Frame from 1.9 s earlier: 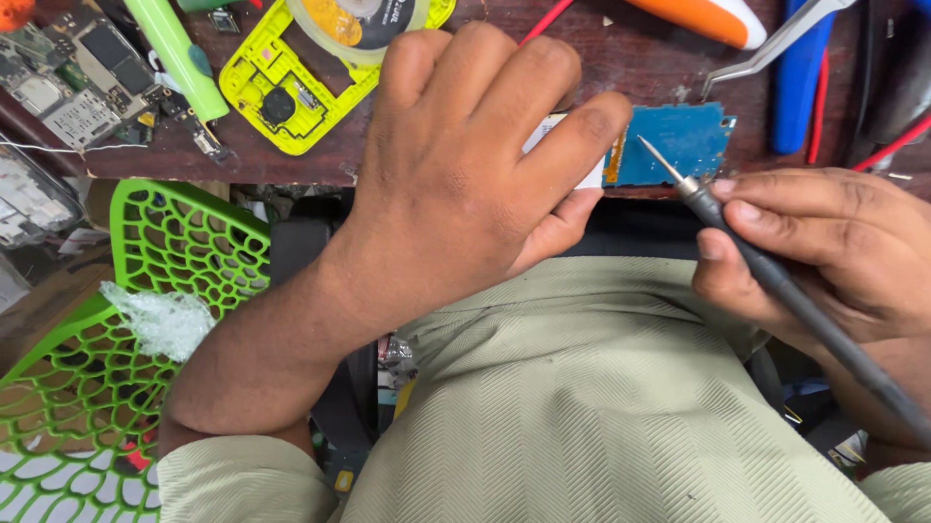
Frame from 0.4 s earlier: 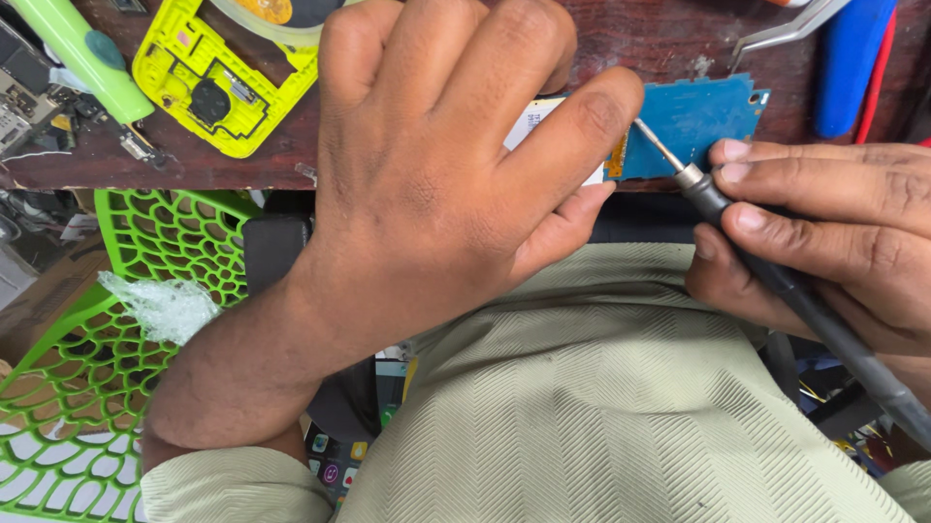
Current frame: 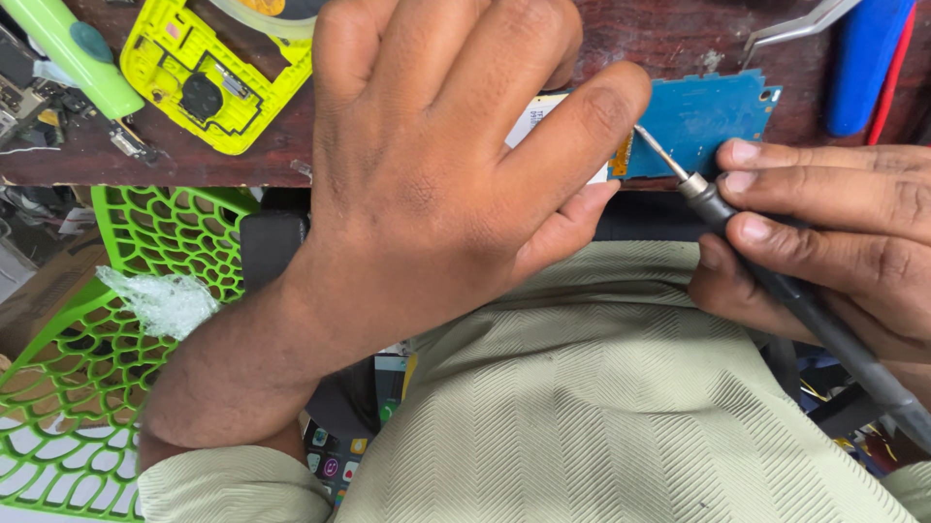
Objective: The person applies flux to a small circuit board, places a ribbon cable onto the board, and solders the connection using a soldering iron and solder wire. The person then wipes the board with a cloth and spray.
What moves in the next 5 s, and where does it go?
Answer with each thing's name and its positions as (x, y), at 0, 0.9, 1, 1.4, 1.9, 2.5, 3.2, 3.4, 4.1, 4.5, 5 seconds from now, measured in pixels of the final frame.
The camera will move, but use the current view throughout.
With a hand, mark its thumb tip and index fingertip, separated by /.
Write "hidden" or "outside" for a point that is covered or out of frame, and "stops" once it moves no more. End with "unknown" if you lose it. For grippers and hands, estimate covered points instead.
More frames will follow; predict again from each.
soldering iron: (786, 288) (785, 307) (784, 309) (797, 318) (789, 309) (790, 307) (787, 306) stops
right hand: (698, 233)/(749, 209) (698, 269)/(732, 246) (699, 275)/(730, 251) (696, 260)/(728, 246) (701, 273)/(737, 246) (712, 270)/(743, 240) (702, 270)/(738, 247) (701, 264)/(736, 243) (705, 245)/(749, 234) (702, 258)/(744, 238) (703, 234)/(748, 226)

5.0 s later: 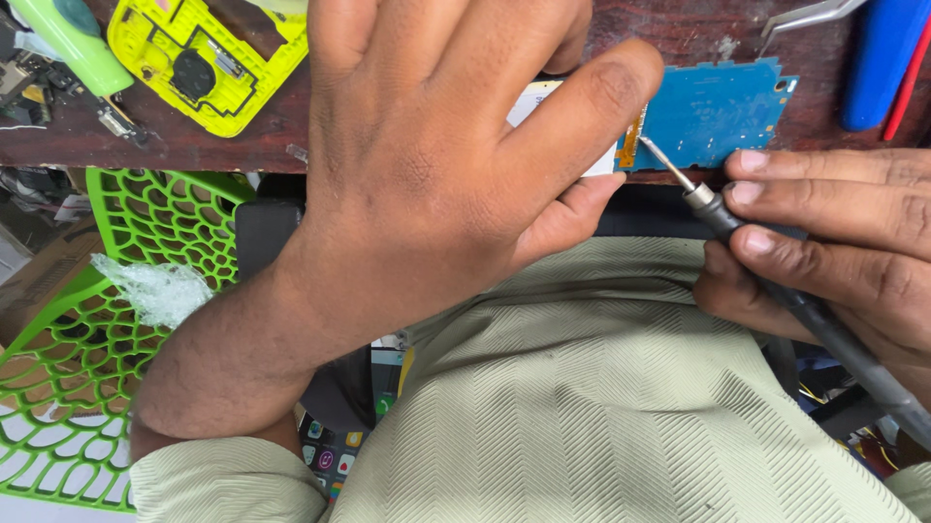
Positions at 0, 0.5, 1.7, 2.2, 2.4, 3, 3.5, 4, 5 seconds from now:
blue circuit board with attached white display: (684, 116) (684, 116) (681, 118) (684, 118) (682, 114) (676, 99) (677, 93) (680, 92) (704, 2)
soldering iron: (793, 298) (793, 296) (793, 295) (799, 296) (782, 284) (774, 262) (774, 249) (778, 248) (923, 160)
left hand: (527, 182)/(584, 101) (531, 183)/(584, 102) (534, 180)/(587, 102) (546, 186)/(592, 101) (584, 182)/(620, 88) (591, 171)/(622, 66) (592, 166)/(629, 58) (598, 157)/(633, 54) (630, 49)/outside
right hand: (709, 228)/(758, 219) (712, 241)/(759, 223) (708, 238)/(755, 225) (709, 230)/(751, 209) (697, 224)/(736, 210) (703, 187)/(734, 184) (706, 175)/(730, 171) (710, 165)/(740, 167) outside

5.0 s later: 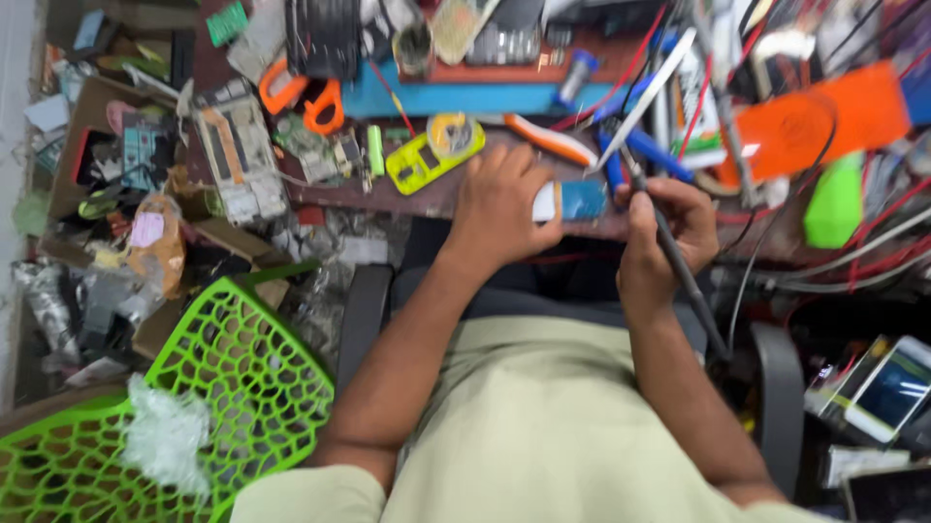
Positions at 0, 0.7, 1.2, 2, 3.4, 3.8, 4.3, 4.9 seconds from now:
blue circuit board with attached white display: (575, 200) (571, 204) (547, 197) (611, 102) (608, 116) stops
soldering iron: (671, 251) (624, 299) (671, 267) (683, 221) (667, 222) stops
left hand: (553, 218)/(545, 185) (552, 230)/(547, 188) (524, 217)/(534, 159) (589, 134)/(579, 80) (592, 139)/(574, 91) stops
right hand: (646, 195)/(661, 185) (589, 254)/(607, 250) (648, 221)/(669, 212) (642, 171)/(665, 161) (620, 180)/(637, 172) (625, 175)/(642, 168) (624, 174)/(641, 168) (619, 176)/(632, 168)

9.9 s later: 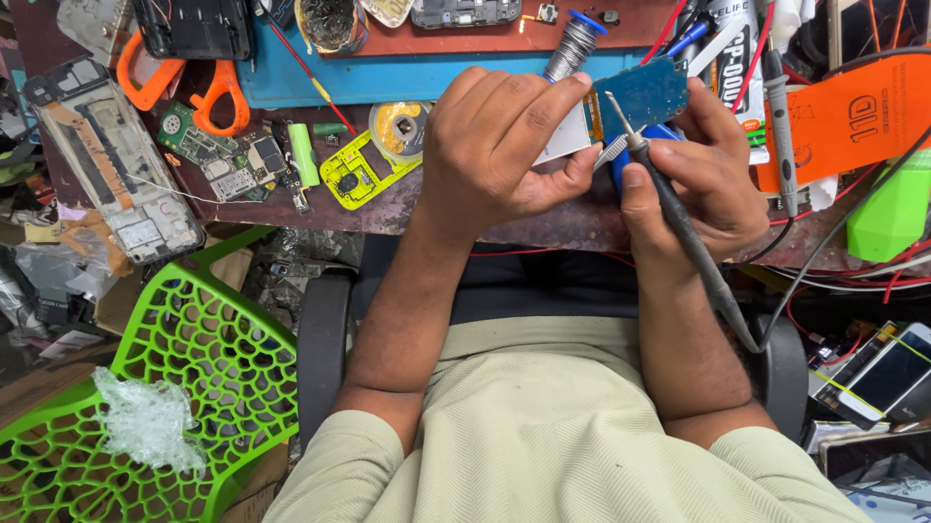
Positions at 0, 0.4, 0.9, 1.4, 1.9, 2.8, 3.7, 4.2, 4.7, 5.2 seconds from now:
soldering iron: (679, 221) (689, 226) (688, 227) (683, 226) (683, 224) (694, 227) (702, 246) (702, 248) (697, 244) (692, 238)
right hand: (630, 163)/(653, 150) (644, 167)/(666, 154) (641, 165)/(664, 154) (628, 168)/(647, 155) (630, 165)/(648, 155) (649, 168)/(671, 161) (649, 187)/(671, 186) (650, 187)/(670, 189) (645, 187)/(669, 186) (637, 175)/(662, 171)

